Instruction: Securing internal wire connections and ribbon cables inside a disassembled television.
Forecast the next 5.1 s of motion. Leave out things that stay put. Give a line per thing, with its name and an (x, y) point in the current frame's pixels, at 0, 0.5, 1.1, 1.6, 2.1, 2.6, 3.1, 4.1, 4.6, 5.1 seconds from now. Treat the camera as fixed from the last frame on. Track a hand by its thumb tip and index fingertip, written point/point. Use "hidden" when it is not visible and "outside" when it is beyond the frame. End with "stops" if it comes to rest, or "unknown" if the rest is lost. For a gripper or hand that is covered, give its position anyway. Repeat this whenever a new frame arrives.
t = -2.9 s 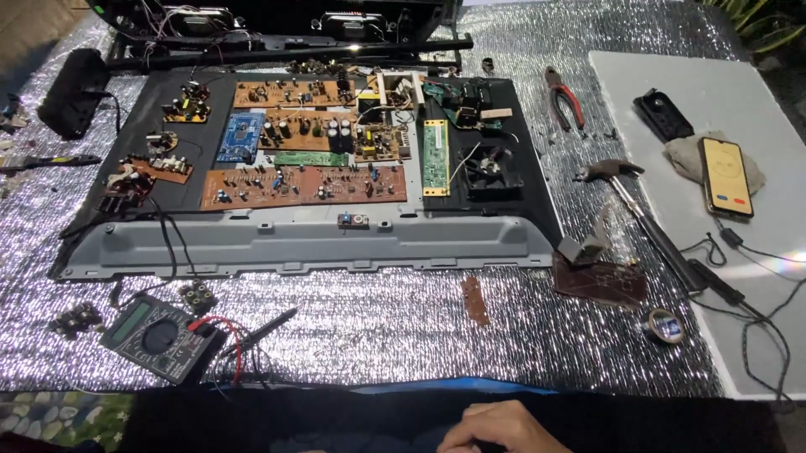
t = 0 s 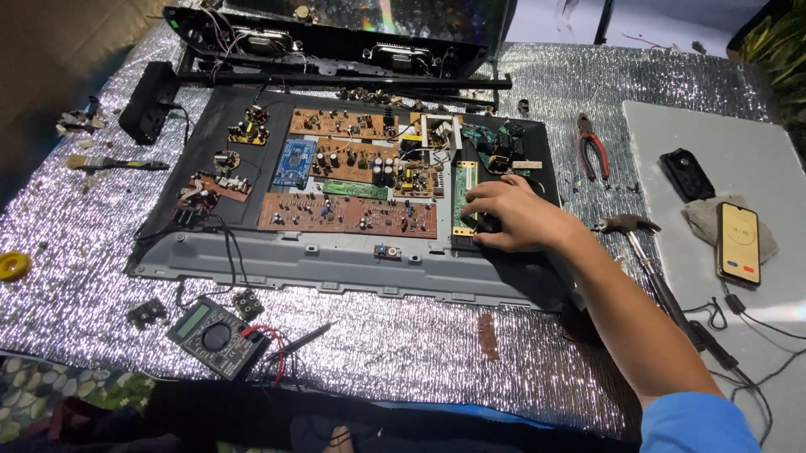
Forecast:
black square cooling fan: (494, 214) (493, 219) (493, 224) (493, 223) (492, 224) (492, 227) (492, 228) (491, 228) (489, 230) (497, 225)
right hand: (474, 241)/(468, 215) (475, 239)/(473, 230) (476, 243)/(470, 232) (477, 243)/(470, 234) (475, 243)/(469, 234) (479, 244)/(469, 237) (479, 245)/(467, 235) (478, 245)/(467, 238) (476, 245)/(465, 234) (482, 240)/(474, 232)

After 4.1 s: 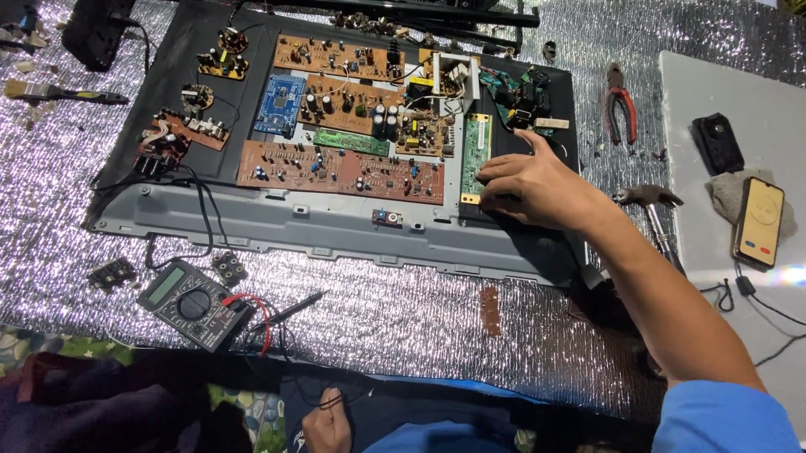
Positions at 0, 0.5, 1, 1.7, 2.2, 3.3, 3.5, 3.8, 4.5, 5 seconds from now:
black square cooling fan: (506, 193) (505, 194) (515, 187) (531, 184) (529, 183) (528, 189) stops
short white wire: hidden hidden hidden hidden hidden hidden hidden hidden outside (472, 371)
thin black cable: (330, 400) (330, 401) (331, 400) (329, 398) (329, 401) (353, 439) (358, 437) (347, 438) (323, 445) hidden
left hand: (333, 394)/(340, 409) (333, 395)/(340, 402) (334, 396)/(339, 394) (334, 394)/(340, 396) (332, 395)/(338, 400) (357, 427)/outside (361, 434)/outside (349, 423)/outside (339, 411)/(348, 412) outside
right hand: (490, 211)/(478, 203) (488, 211)/(475, 198) (496, 207)/(488, 197) (518, 189)/(504, 175) (514, 188)/(501, 169) outside outside outside outside (492, 355)/(473, 354)

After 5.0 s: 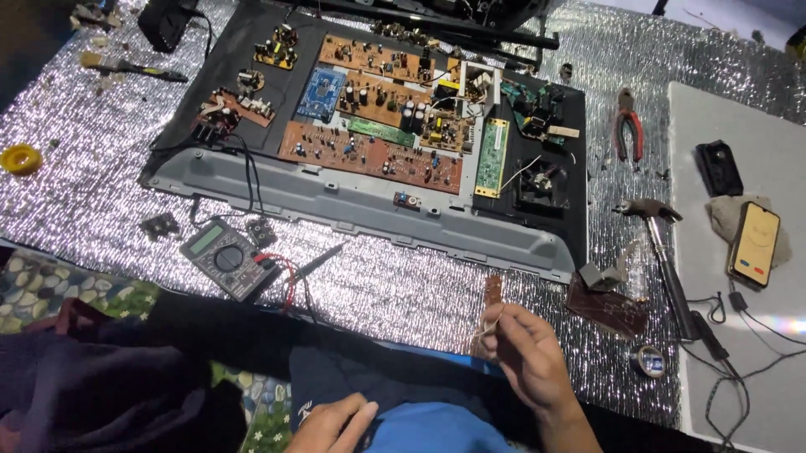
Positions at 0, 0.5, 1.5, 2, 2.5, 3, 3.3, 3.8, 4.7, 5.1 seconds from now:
short white wire: (482, 335) (468, 361) hidden hidden hidden hidden hidden hidden hidden hidden
left hand: (377, 404)/(363, 433) (424, 360)/(428, 329) (463, 354)/(446, 385) (428, 337)/(435, 378) (416, 337)/(423, 347) (412, 343)/(419, 375) (405, 342)/(412, 373) stops
right hand: (502, 322)/(484, 321) (488, 320)/(470, 314) (490, 316)/(475, 314) (543, 297)/(535, 301) (440, 365)/(442, 354) (549, 222)/(567, 178) (552, 221)/(563, 183) (557, 212)/(560, 197) (559, 215)/(562, 198) (564, 216)/(565, 202)

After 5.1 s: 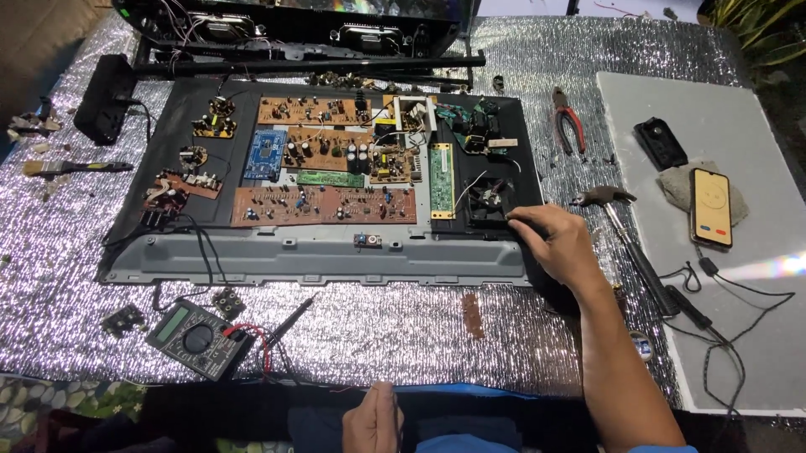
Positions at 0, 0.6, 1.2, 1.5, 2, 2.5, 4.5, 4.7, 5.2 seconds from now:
thin red wire: (350, 388) (351, 386) hidden hidden hidden hidden (378, 431) (369, 425) hidden
left hand: (385, 387)/(396, 424) (385, 386)/(396, 422) (418, 387)/(423, 418) (423, 391)/(411, 424) (425, 405)/(408, 441) (401, 410)/(382, 441) (376, 450)/outside (369, 447)/outside (348, 435)/outside
right hand: (515, 227)/(514, 214) (520, 230)/(519, 206) (412, 385)/(403, 380) (415, 369)/(412, 377) (445, 256)/(439, 257) (361, 171)/(355, 147) (384, 415)/(384, 415) (380, 334)/(369, 333) (199, 205)/(195, 178)

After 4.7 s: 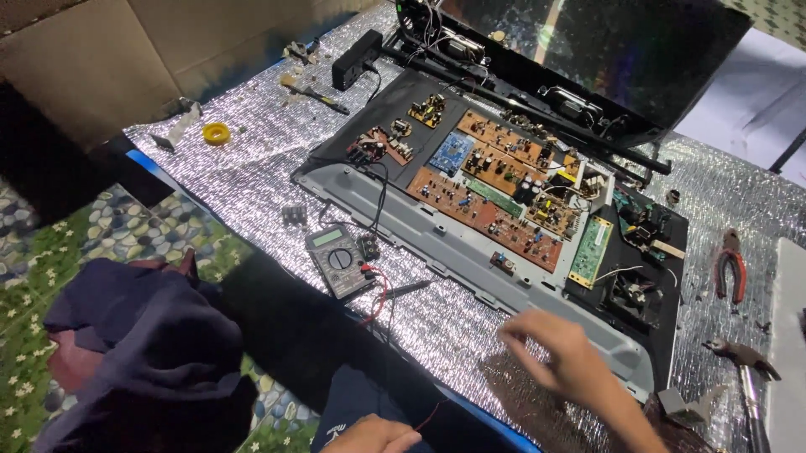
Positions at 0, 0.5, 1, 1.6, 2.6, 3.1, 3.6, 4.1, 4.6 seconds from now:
thin red wire: (429, 415) hidden hidden hidden hidden hidden hidden (384, 377) (426, 401)
left hand: (421, 434)/(391, 450) (387, 415)/(361, 433) (378, 408)/(372, 431) (379, 407)/(365, 432) (381, 409)/(363, 433) unknown
right hand: (507, 339)/(498, 333) (412, 161)/(418, 141) (397, 156)/(400, 138) (411, 154)/(402, 135) (443, 225)/(432, 203) (436, 449)/(415, 448) (440, 413)/(436, 414) (502, 328)/(493, 331) (460, 397)/(456, 398)

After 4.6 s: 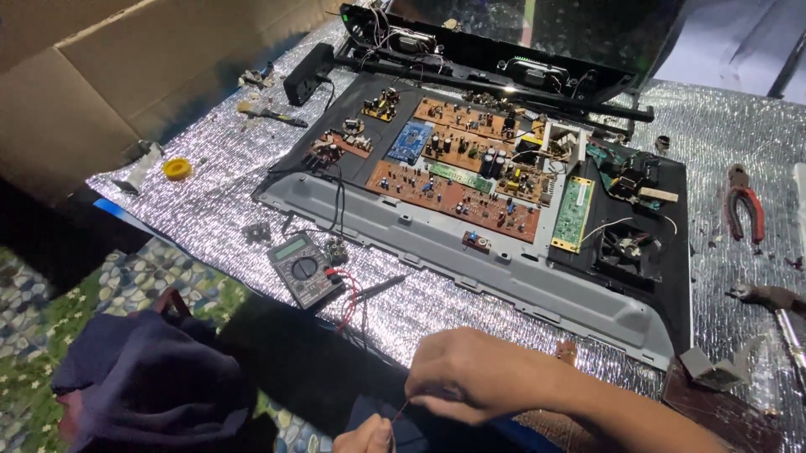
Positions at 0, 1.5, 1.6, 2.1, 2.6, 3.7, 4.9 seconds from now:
left hand: (381, 420)/outside (368, 442)/outside (365, 435)/outside (385, 362)/(392, 400) (392, 356)/(400, 393) (398, 362)/(403, 405) (403, 385)/(404, 427)
right hand: (414, 399)/(412, 401) (470, 269)/(476, 286) (473, 262)/(485, 285) (430, 332)/(408, 308) (425, 342)/(412, 323) (433, 319)/(430, 320) (462, 258)/(451, 257)

